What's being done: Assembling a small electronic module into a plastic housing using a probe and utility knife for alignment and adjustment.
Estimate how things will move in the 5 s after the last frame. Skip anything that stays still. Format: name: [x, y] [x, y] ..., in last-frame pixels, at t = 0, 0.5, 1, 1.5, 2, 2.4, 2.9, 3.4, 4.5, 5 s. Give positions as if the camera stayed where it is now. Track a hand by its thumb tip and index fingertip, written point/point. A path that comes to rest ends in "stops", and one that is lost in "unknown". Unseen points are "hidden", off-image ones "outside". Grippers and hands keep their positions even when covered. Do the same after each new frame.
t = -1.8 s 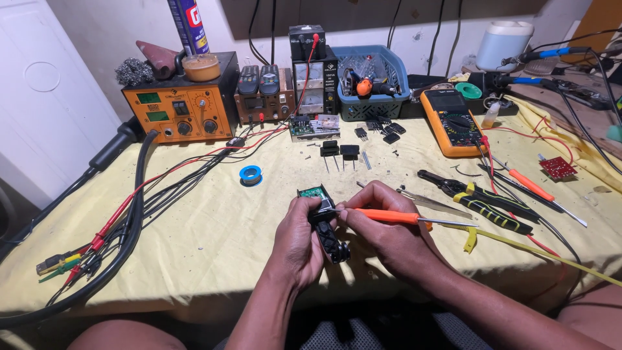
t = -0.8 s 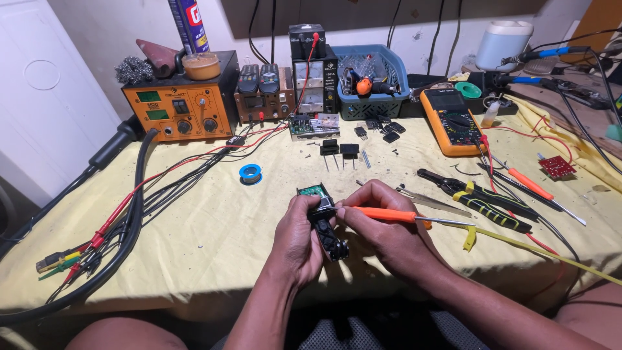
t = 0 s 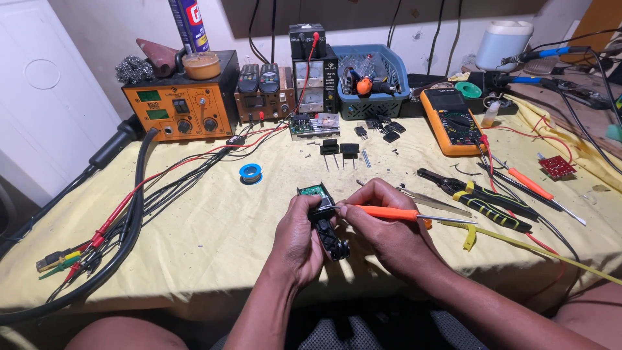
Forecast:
black plastic housing with green circuit board and mount arm: [322, 216] [322, 216] [322, 215] [325, 217] [329, 219] [332, 217] [334, 223] [314, 219] stops
orange-handled double-ended probe: [389, 213] [391, 212] [411, 199] [412, 206] [413, 201] [425, 165] [414, 142] [402, 162] [377, 178] [376, 178]
left hand: [318, 198]/[311, 200] [319, 198]/[311, 200] [324, 194]/[317, 198] [331, 200]/[325, 196] [339, 203]/[329, 193] [348, 204]/[339, 189] [342, 209]/[347, 199] [315, 195]/[317, 197] stops
right hand: [341, 208]/[343, 206] [342, 207]/[345, 205] [361, 173]/[356, 183] [368, 183]/[362, 193] [373, 187]/[367, 177] [371, 168]/[368, 166] [372, 158]/[365, 162] [348, 178]/[349, 175] [330, 194]/[335, 190] [330, 196]/[334, 192]

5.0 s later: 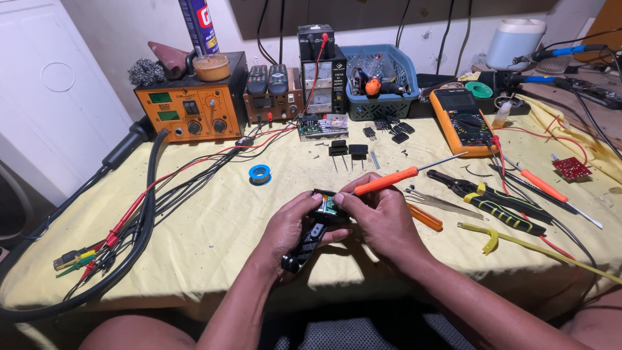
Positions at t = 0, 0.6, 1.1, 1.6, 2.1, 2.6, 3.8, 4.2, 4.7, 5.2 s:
orange-handled double-ended probe: [387, 181] [387, 179] [386, 180] [386, 180] [386, 178] [423, 138] [415, 172] stops
metal utility knife: hidden hidden hidden hidden hidden hidden hidden [410, 94] [428, 76] [451, 107]
left hand: [321, 197]/[327, 195] [321, 196]/[327, 195] [321, 196]/[329, 195] [321, 196]/[328, 195] [320, 196]/[327, 194] [315, 194]/[321, 195] [313, 193]/[319, 193] [312, 194]/[321, 191] [307, 192]/[315, 192] [303, 192]/[307, 195]
right hand: [339, 198]/[343, 194] [339, 197]/[342, 192] [339, 198]/[342, 194] [338, 197]/[342, 193] [339, 194]/[343, 191] [434, 160]/[449, 168] [411, 82]/[417, 93] [404, 88]/[412, 97] [440, 63]/[442, 70] [491, 89]/[484, 97]

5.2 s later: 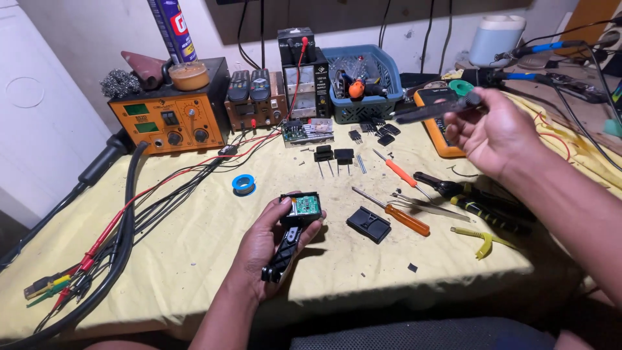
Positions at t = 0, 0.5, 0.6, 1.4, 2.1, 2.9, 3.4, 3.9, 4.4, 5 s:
metal utility knife: [437, 109] [409, 150] [412, 148] [390, 156] [365, 152] [371, 144] [377, 144] [367, 149] [367, 176] [353, 192]
left hand: [291, 200]/[295, 202] [294, 198]/[300, 194] [294, 198]/[300, 194] [292, 196]/[299, 192] [296, 199]/[299, 190] [296, 198]/[298, 191] [298, 203]/[298, 196] [296, 201]/[297, 194] stops
right hand: [476, 90]/[469, 99] [438, 118]/[429, 129] [437, 120]/[430, 133] [387, 135]/[393, 143] [366, 150]/[360, 141] [376, 145]/[374, 138] [370, 155]/[370, 134] [380, 142]/[363, 138] [343, 175]/[339, 168] [312, 194]/[314, 182]

